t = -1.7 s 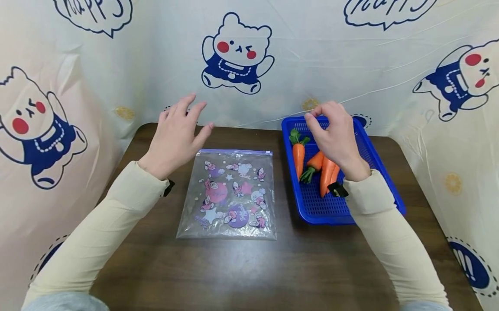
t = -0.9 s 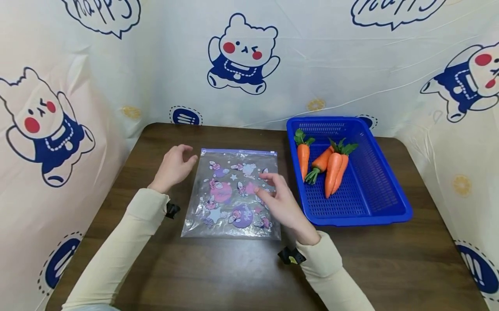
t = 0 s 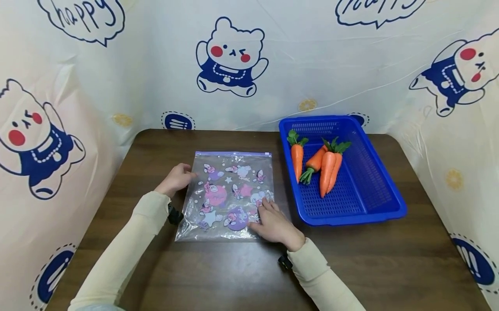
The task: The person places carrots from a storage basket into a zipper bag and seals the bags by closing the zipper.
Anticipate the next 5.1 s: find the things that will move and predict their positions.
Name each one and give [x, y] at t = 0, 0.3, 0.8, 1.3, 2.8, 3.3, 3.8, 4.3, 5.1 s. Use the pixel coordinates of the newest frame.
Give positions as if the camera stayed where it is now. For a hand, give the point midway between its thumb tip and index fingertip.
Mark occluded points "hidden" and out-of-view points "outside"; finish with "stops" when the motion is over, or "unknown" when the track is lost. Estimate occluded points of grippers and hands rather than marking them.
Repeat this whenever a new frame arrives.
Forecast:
left hand: [186, 171] [186, 167] [192, 169] [189, 167] [189, 169] [189, 174] [188, 179] [185, 194] [209, 192]
right hand: [246, 214] [246, 216] [246, 217] [248, 210] [250, 169] [250, 166] [249, 166] [246, 165] [237, 162]

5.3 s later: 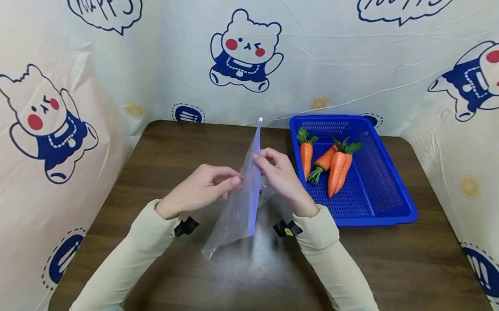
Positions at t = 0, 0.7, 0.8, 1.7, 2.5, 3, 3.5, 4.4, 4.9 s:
clear printed zipper bag with purple zip: [245, 195] [245, 183] [243, 181] [261, 200] [254, 185] [254, 187] [258, 196] [254, 199] [251, 196]
left hand: [234, 182] [237, 164] [231, 159] [219, 190] [209, 176] [209, 174] [213, 173] [218, 172] [220, 168]
right hand: [246, 159] [245, 152] [245, 150] [252, 157] [274, 149] [278, 159] [277, 167] [274, 164] [275, 163]

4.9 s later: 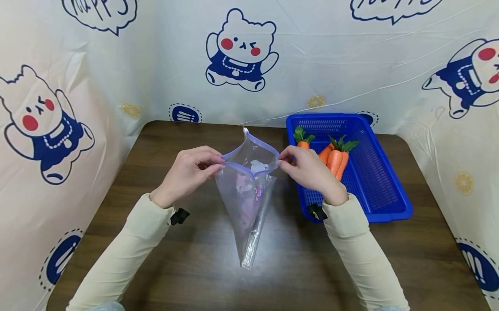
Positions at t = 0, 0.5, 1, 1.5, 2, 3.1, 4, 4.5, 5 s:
right hand: [271, 162] [303, 141] [330, 132] [333, 142] [334, 149] [334, 149] [325, 163] stops

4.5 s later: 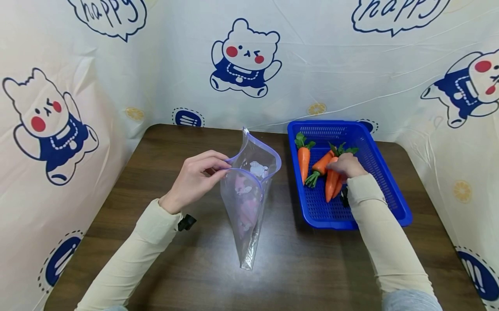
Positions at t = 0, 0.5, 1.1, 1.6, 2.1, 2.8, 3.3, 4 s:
large orange carrot with green leaves: [332, 178] [332, 179] [334, 178] [336, 175] [337, 171] [334, 162] [331, 156] [323, 143]
right hand: [325, 169] [326, 169] [329, 164] [334, 153] [330, 148] [323, 143] [321, 136] [317, 126]

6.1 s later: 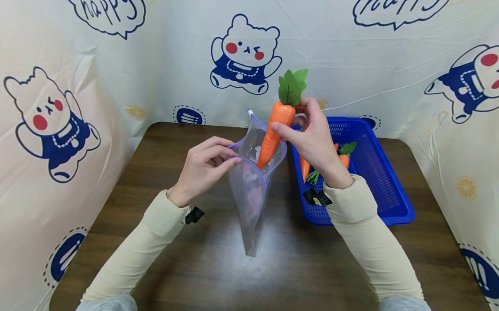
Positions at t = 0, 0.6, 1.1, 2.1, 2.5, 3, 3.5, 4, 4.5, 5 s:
clear printed zipper bag with purple zip: [253, 181] [252, 179] [251, 175] [255, 163] [254, 168] stops
large orange carrot with green leaves: [274, 131] [270, 140] [247, 193] [257, 201] [253, 203] [256, 205] [256, 205] [254, 204] stops
left hand: [230, 161] [229, 160] [228, 158] [219, 148] [213, 150] [215, 150] [220, 148] [224, 147] stops
right hand: [274, 114] [266, 124] [270, 124] [282, 130] [295, 132] [289, 133] [290, 139] [290, 138] [292, 136] [298, 133]

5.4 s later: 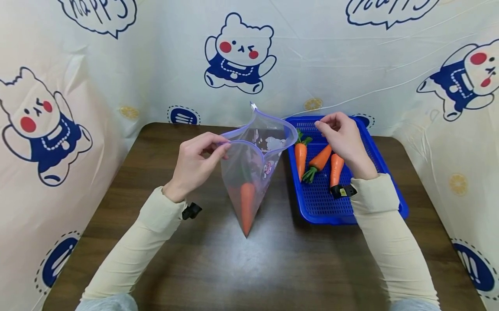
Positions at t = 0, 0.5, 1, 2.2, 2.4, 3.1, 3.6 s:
right hand: [311, 123] [328, 117] [336, 123] [333, 150] [331, 151] [332, 154] [332, 156]

